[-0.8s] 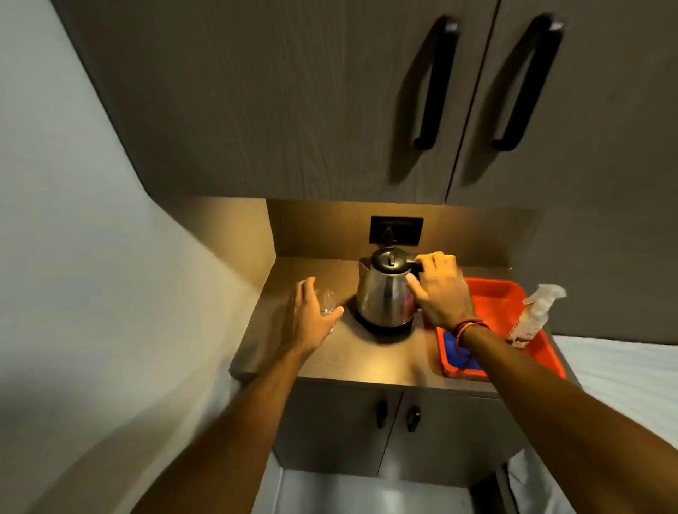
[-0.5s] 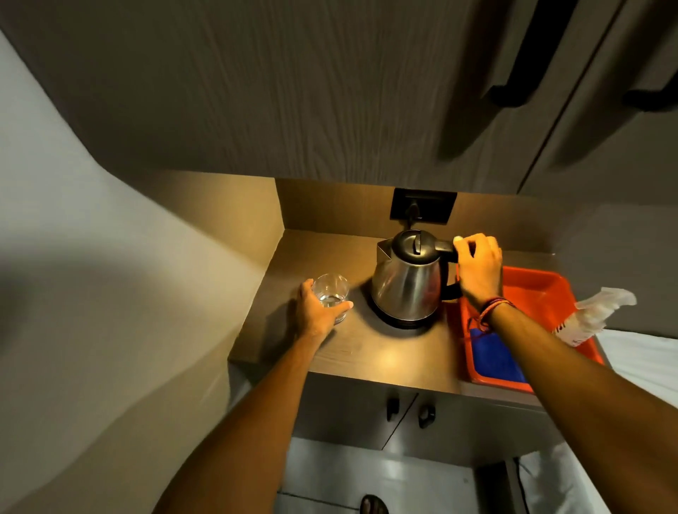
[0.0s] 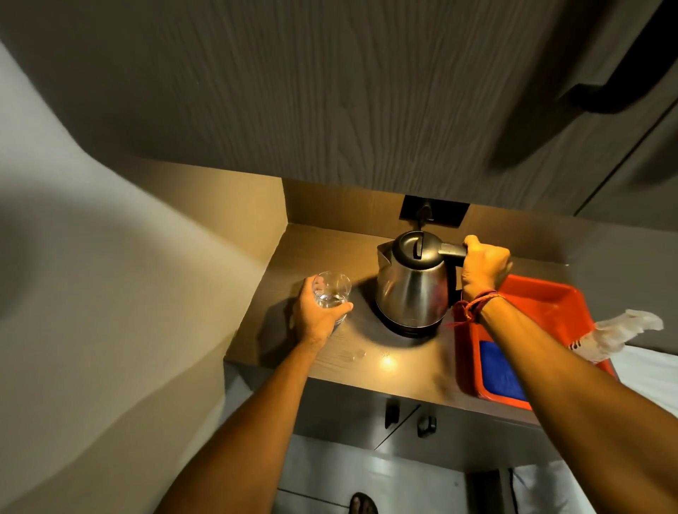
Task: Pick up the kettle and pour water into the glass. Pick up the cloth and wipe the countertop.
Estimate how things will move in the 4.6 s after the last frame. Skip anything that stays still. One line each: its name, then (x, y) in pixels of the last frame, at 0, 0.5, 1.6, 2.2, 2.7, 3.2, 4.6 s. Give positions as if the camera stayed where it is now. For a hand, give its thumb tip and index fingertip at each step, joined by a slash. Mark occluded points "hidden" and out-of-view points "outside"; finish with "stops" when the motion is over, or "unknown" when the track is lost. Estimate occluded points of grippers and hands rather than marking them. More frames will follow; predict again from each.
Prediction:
steel electric kettle: (414, 284) (390, 282) (383, 286) (398, 288) (416, 286) (421, 287) (421, 287)
folded blue cloth: (502, 372) (502, 372) (502, 372) (502, 372) (502, 372) (502, 372) (374, 356)
left hand: (352, 305)/(321, 279) (345, 311)/(317, 284) (339, 320)/(321, 294) (353, 308)/(324, 277) (354, 308)/(327, 278) (364, 299)/(325, 269) (350, 352)/(354, 356)
right hand: (469, 237)/(463, 253) (412, 217)/(418, 241) (357, 228)/(371, 248) (429, 222)/(436, 248) (469, 244)/(468, 263) (509, 265)/(487, 277) (387, 363)/(392, 359)

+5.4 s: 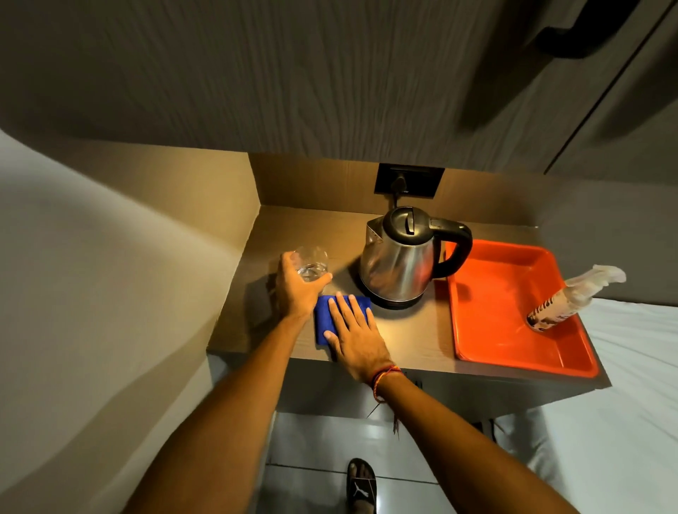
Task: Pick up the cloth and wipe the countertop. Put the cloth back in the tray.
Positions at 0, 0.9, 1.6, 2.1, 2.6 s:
clear drinking glass: (311, 267) (253, 270) (310, 277) (310, 287) (310, 287)
folded blue cloth: (339, 318) (286, 309) (362, 329) (365, 329) (465, 291)
left hand: (332, 276)/(300, 257) (276, 280)/(243, 255) (333, 289)/(299, 265) (343, 316)/(313, 324) (469, 287)/(456, 287)
right hand: (327, 331)/(333, 300) (269, 330)/(275, 298) (353, 348)/(362, 313) (384, 340)/(392, 326) (479, 279)/(460, 282)

